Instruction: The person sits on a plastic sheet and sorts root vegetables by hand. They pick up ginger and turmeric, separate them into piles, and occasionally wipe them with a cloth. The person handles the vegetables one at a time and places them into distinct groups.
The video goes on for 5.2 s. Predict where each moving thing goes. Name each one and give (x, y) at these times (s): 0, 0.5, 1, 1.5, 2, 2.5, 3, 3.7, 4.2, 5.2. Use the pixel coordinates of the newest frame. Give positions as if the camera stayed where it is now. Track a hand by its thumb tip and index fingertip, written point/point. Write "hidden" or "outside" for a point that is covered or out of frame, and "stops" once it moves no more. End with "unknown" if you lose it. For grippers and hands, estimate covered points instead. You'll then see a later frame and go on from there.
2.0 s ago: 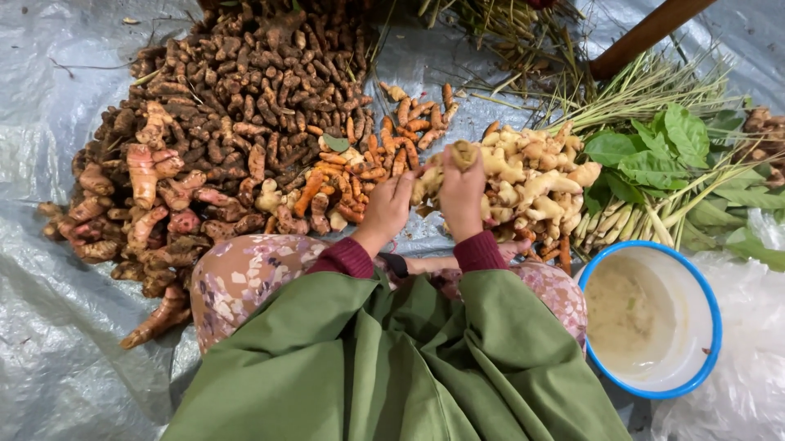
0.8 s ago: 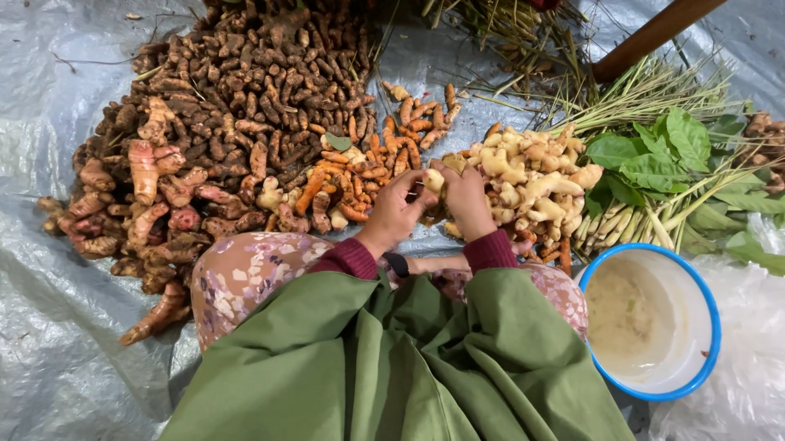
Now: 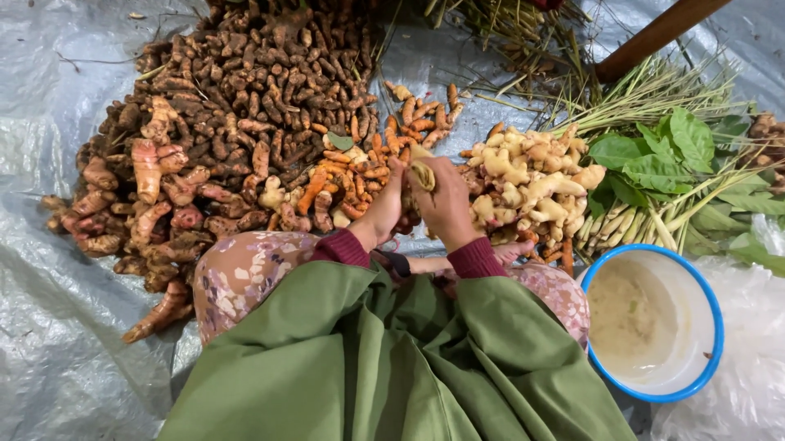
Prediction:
yellowish-brown cloth: (422, 174) (462, 173) (442, 178) (451, 173) (603, 158) (624, 153) (592, 156) (590, 157) (556, 158) (456, 154)
small pale ginger piece: (416, 156) (412, 173) (415, 173) (420, 161) hidden hidden hidden hidden hidden hidden
knobby pale ginger root: (353, 157) (353, 157) (353, 157) (353, 157) (353, 157) (353, 157) (350, 163) (346, 169) (362, 119) (423, 179)
left hand: (397, 152)/(429, 165) (417, 169)/(426, 169) (422, 189)/(422, 141) (405, 163)/(401, 132) (440, 230)/(443, 214) (418, 214)/(421, 207) (349, 165)/(367, 133) (338, 171)/(334, 160) (353, 122)/(357, 118) (426, 191)/(425, 166)
right hand: (412, 177)/(412, 164) (487, 145)/(473, 150) (435, 171)/(435, 160) (416, 181)/(430, 164) (564, 166)/(589, 155) (593, 143)/(630, 140) (572, 141)/(584, 137) (572, 143)/(581, 139) (596, 137)/(565, 138) (440, 153)/(448, 149)

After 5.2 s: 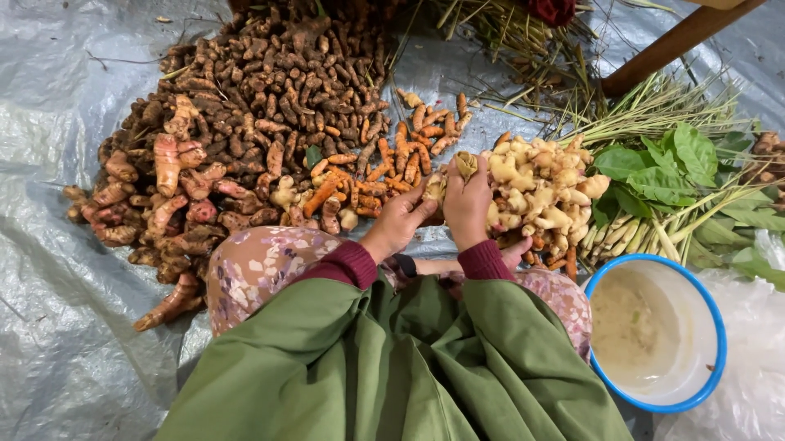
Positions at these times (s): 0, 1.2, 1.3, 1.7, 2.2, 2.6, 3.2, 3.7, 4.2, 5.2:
yellowish-brown cloth: (465, 165) (452, 173) (459, 170) (464, 166) (461, 169) (485, 165) (476, 177) (447, 180) (449, 180) (436, 188)
knobby pale ginger root: (435, 187) (416, 170) (421, 179) (438, 193) (426, 174) (429, 192) (412, 167) (417, 188) (403, 164) (416, 182)
left hand: (434, 201)/(435, 176) (423, 189)/(416, 162) (431, 196)/(421, 165) (443, 210)/(440, 173) (432, 191)/(425, 157) (427, 190)/(425, 149) (393, 161)/(398, 152) (433, 203)/(421, 181) (430, 175)/(395, 153) (416, 178)/(428, 175)
right hand: (450, 165)/(457, 161) (432, 177)/(444, 160) (442, 171)/(451, 157) (450, 170)/(466, 162) (445, 176)/(454, 157) (479, 158)/(487, 151) (493, 157)/(482, 142) (430, 179)/(436, 169) (444, 162)/(438, 156) (420, 186)/(427, 174)

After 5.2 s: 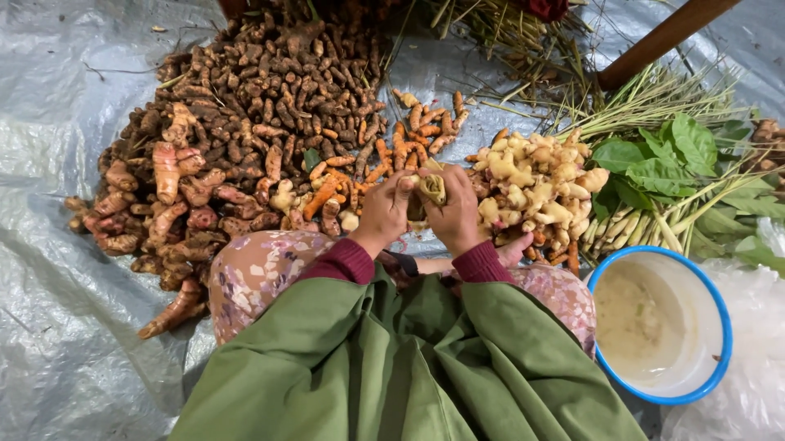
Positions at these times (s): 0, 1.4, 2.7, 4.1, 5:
yellowish-brown cloth: (432, 189) (418, 192) (441, 186) (428, 183) (455, 173)
left hand: (411, 180)/(424, 176) (395, 169)/(393, 159) (386, 156)/(397, 146) (393, 174)/(406, 196) (398, 181)/(411, 200)
right hand: (416, 187)/(423, 175) (403, 198)/(405, 182) (453, 166)/(433, 152) (407, 183)/(416, 165) (435, 168)/(439, 172)

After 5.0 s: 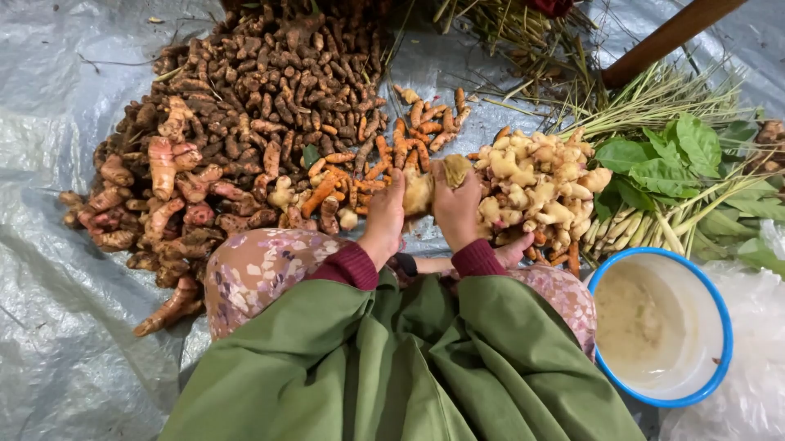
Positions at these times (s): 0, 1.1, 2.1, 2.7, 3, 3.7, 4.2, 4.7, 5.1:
yellowish-brown cloth: (455, 170) (447, 173) (457, 174) (466, 176) (414, 182) (433, 181) (441, 189) (456, 177) (428, 182)
knobby pale ginger root: (417, 191) (423, 191) (423, 184) (424, 186) (394, 171) (414, 187) (412, 187) (420, 198) (413, 183)
left hand: (398, 178)/(411, 197) (409, 207)/(395, 146) (439, 202)/(429, 170) (424, 178)/(418, 172) (368, 169)/(382, 169) (407, 172)/(407, 175) (408, 201)/(409, 173) (429, 236)/(415, 183) (415, 189)/(411, 182)
right hand: (436, 165)/(439, 169) (433, 167)/(435, 147) (452, 165)/(449, 165) (483, 149)/(462, 146) (396, 188)/(406, 152) (416, 176)/(421, 176) (446, 163)/(430, 173) (437, 164)/(431, 175) (415, 191)/(423, 181)

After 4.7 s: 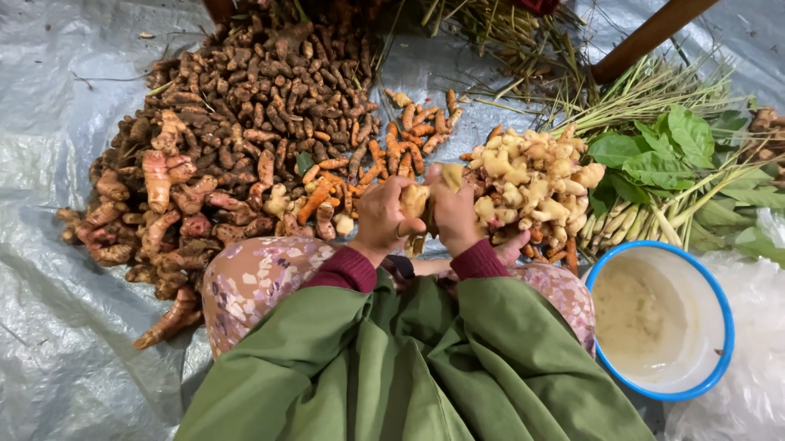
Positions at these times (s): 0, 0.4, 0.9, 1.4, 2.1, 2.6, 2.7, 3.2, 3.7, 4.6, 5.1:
yellowish-brown cloth: (450, 178) (422, 184) (460, 180) (440, 176) (416, 188) (614, 161) (637, 170) (621, 170) (599, 156) (578, 159) (574, 159)
knobby pale ginger root: (415, 200) (407, 186) (401, 169) (406, 193) (399, 195) (586, 137) (611, 148) (584, 164) hidden hidden hidden
long orange turmeric root: (314, 201) (314, 201) (314, 201) (314, 201) (314, 201) (314, 201) (314, 201) (314, 201) (314, 201) (292, 179) (283, 171)
left hand: (424, 238)/(410, 185) (409, 192)/(405, 184) (395, 165)/(389, 163) (394, 174)/(403, 188) (387, 172)/(385, 165) (367, 167)/(365, 145) (354, 160)/(353, 138) (265, 139)/(266, 130) (321, 211)/(296, 174) (325, 186)/(363, 157) (342, 178)/(337, 160)
right hand: (430, 166)/(425, 177) (410, 193)/(418, 183) (502, 152)/(456, 144) (430, 162)/(427, 155) (394, 199)/(402, 182) (589, 141)/(607, 142) (621, 152)/(634, 156) (608, 172)/(619, 173) (582, 144)/(589, 152) (561, 146)/(572, 145) (558, 146)/(570, 143)

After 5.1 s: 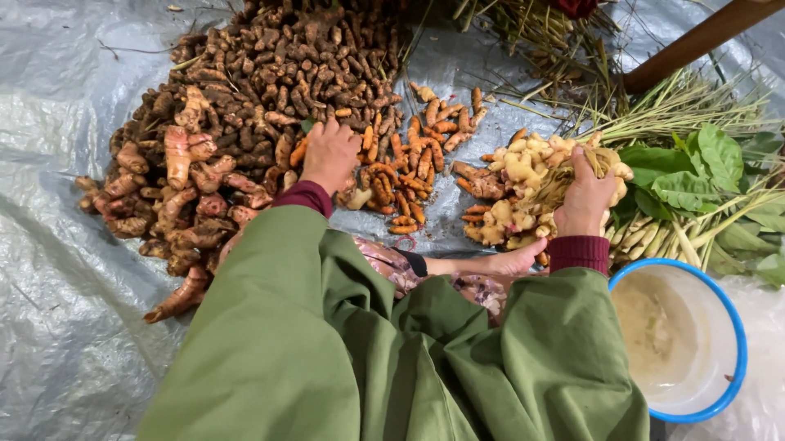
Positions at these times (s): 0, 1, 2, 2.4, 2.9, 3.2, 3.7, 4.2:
yellowish-brown cloth: (594, 164) (561, 174) (484, 163) (435, 182) (464, 196) (448, 177) (468, 173) (435, 178)
slender pale ginger piece: hidden (372, 116) (424, 166) (419, 182) (453, 190) (431, 162) (443, 180) (418, 176)
left hand: (355, 165)/(352, 146) (380, 132)/(368, 124) (419, 167)/(428, 172) (412, 172)/(427, 176) (440, 193)/(452, 168) (405, 164)/(434, 161) (433, 185)/(441, 167) (406, 175)/(416, 158)
right hand: (579, 149)/(591, 148) (596, 148)/(570, 144) (483, 158)/(482, 128) (439, 184)/(432, 157) (469, 164)/(447, 183) (419, 185)/(440, 143) (453, 165)/(458, 170) (415, 183)/(426, 165)

